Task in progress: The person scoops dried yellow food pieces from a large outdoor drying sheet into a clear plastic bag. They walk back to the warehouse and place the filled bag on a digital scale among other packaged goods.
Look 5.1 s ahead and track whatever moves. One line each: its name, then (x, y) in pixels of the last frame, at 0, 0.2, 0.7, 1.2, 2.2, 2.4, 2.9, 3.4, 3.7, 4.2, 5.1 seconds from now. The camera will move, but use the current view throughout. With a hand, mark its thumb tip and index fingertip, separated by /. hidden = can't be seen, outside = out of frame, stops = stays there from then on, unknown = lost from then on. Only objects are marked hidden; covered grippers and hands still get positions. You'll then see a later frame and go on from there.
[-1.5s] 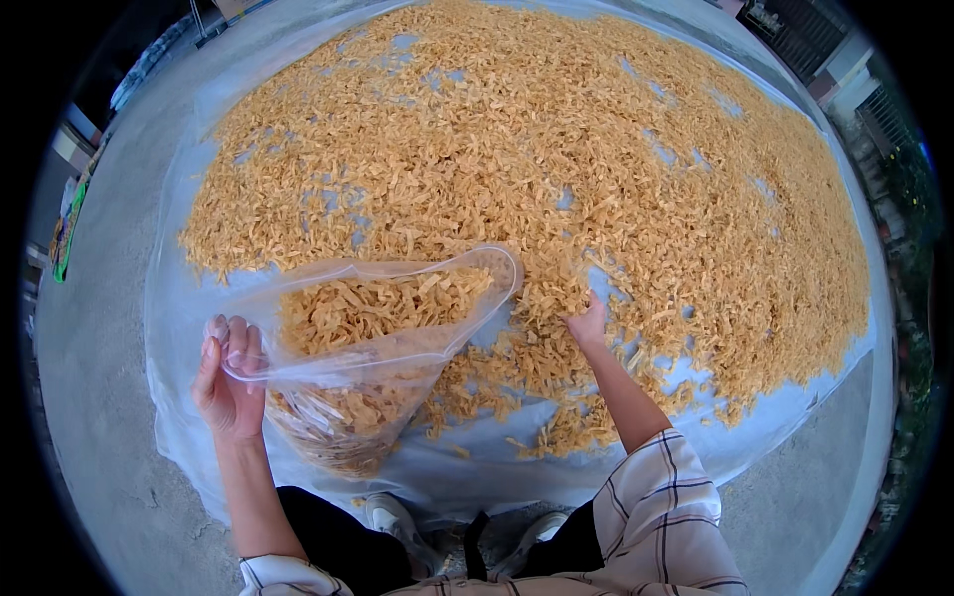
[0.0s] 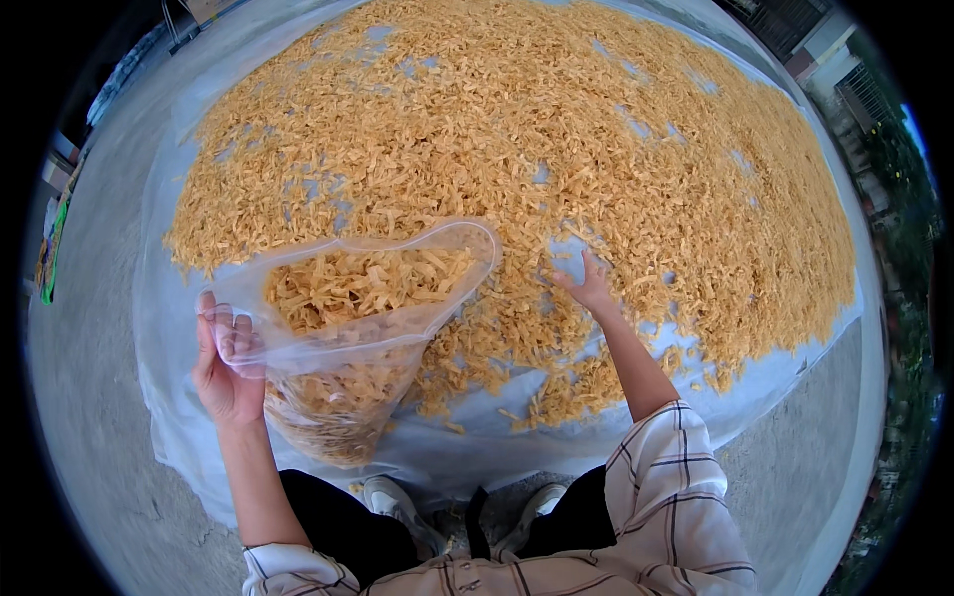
clear plastic bag of dried yellow pieces: (346, 335) (342, 334) (355, 329) (360, 329) (323, 350) (303, 349) (307, 353) (291, 354) (271, 387) (272, 387) (290, 367)
handful of dried yellow pieces: hidden hidden hidden (614, 361) (343, 253) hidden hidden hidden hidden hidden hidden
handful of dried yellow pieces: hidden hidden hidden hidden hidden hidden hidden hidden hidden (397, 214) (307, 353)
left hand: (205, 319)/(209, 307) (199, 322)/(204, 310) (195, 322)/(208, 289) (196, 324)/(206, 288) (246, 328)/(260, 325) (188, 339)/(200, 335) (170, 317)/(178, 317) (121, 380)/(123, 389) (115, 456)/(121, 460) (124, 478)/(129, 476) (211, 337)/(234, 339)
right hand: (548, 280)/(575, 248) (458, 366)/(465, 308) (528, 368)/(518, 352) (596, 387)/(636, 339) (333, 295)/(330, 251) (271, 382)/(251, 341) (556, 397)/(540, 375) (567, 440)/(555, 395) (465, 262)/(470, 197) (381, 263)/(390, 212) (347, 365)/(308, 344)

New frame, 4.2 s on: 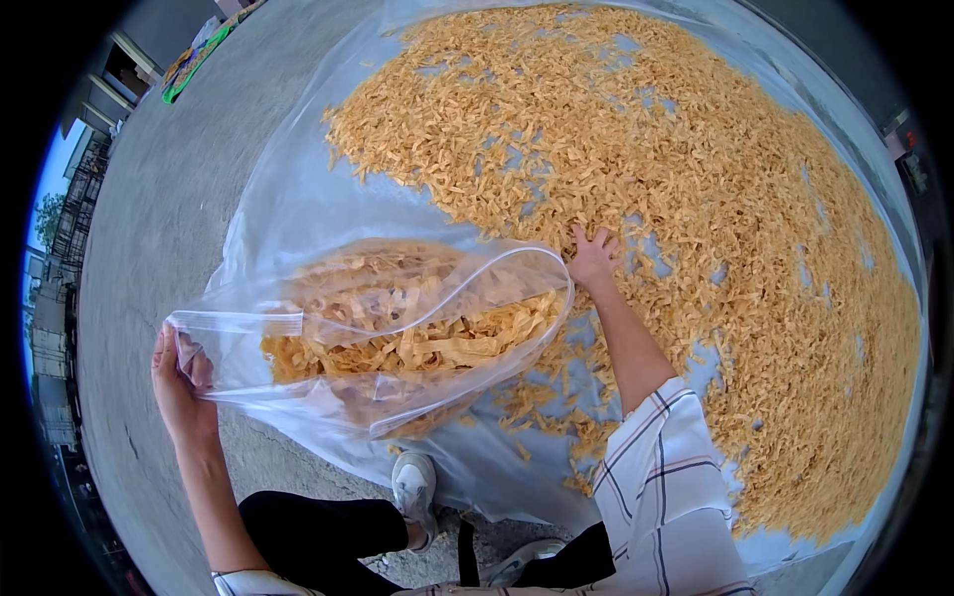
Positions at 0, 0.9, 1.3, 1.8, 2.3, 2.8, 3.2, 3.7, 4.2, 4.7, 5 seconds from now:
clear plastic bag of dried yellow pieces: (400, 335) (487, 369) (488, 343) (503, 326) (504, 331) (473, 358) hidden hidden hidden hidden hidden
handful of dried yellow pieces: (590, 234) (492, 349) hidden hidden hidden hidden hidden hidden hidden hidden hidden
left hand: (168, 330)/(176, 333) (406, 282)/(432, 298) (428, 245)/(459, 235) (424, 235)/(447, 246) (366, 301)/(378, 326) (314, 367)/(323, 391) unknown
right hand: (552, 269)/(584, 226) (524, 383)/(502, 344) (462, 320)/(463, 247) (644, 567)/(643, 544) outside outside outside unknown

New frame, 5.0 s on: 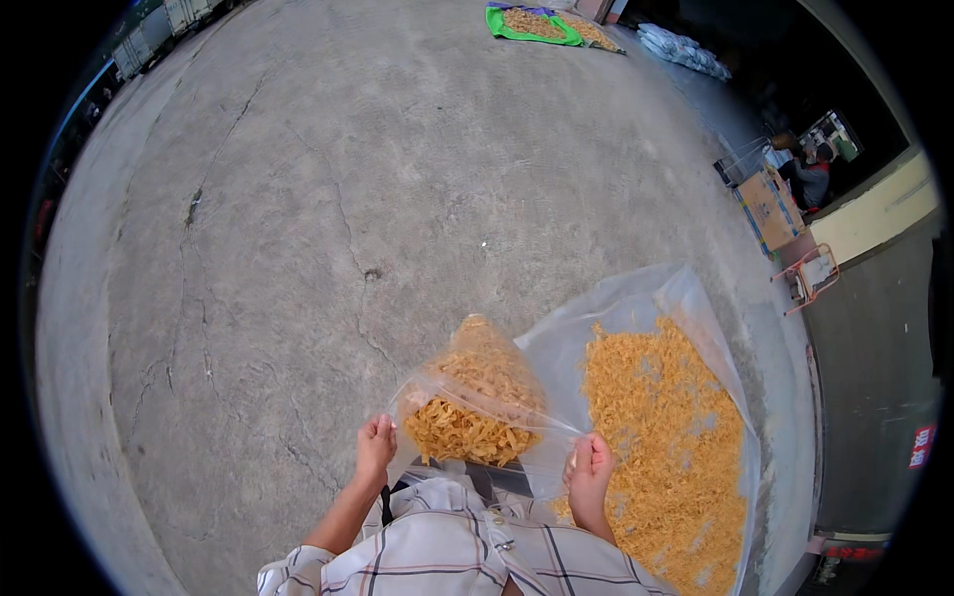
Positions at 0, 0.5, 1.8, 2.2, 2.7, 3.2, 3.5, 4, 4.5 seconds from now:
clear plastic bag of dried yellow pieces: (474, 405) (512, 232) (699, 127) (709, 124) (728, 101) (733, 85) (739, 90) (746, 76) (748, 75)
left hand: (387, 415)/(394, 429) (421, 210)/(432, 223) (671, 112)/(669, 115) (686, 107)/(686, 110) (718, 88)/(716, 91) (723, 76)/(725, 79) (724, 78)/(725, 80) (738, 68)/(738, 69) (736, 65)/(737, 66)
right hand: (582, 440)/(576, 452) (613, 253)/(606, 263) (736, 158)/(732, 160) (735, 146)/(733, 148) (760, 130)/(758, 131) (756, 104)/(757, 106) (757, 103)/(756, 105) (763, 93)/(761, 93) (762, 88)/(762, 89)

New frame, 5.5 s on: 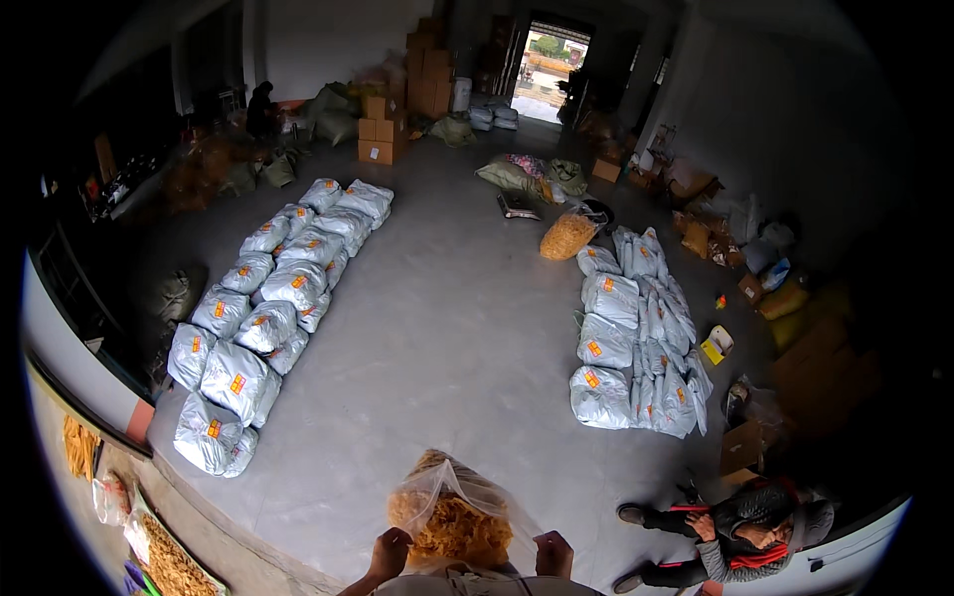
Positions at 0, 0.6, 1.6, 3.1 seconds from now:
clear plastic bag of dried yellow pieces: (455, 519) (499, 378) (513, 205) (529, 158)
left hand: (404, 546)/(409, 545) (442, 411)/(447, 411) (481, 203)/(484, 204) (508, 162)/(508, 164)
right hand: (540, 544)/(538, 547) (554, 371)/(556, 376) (562, 213)/(559, 214) (557, 156)/(558, 158)

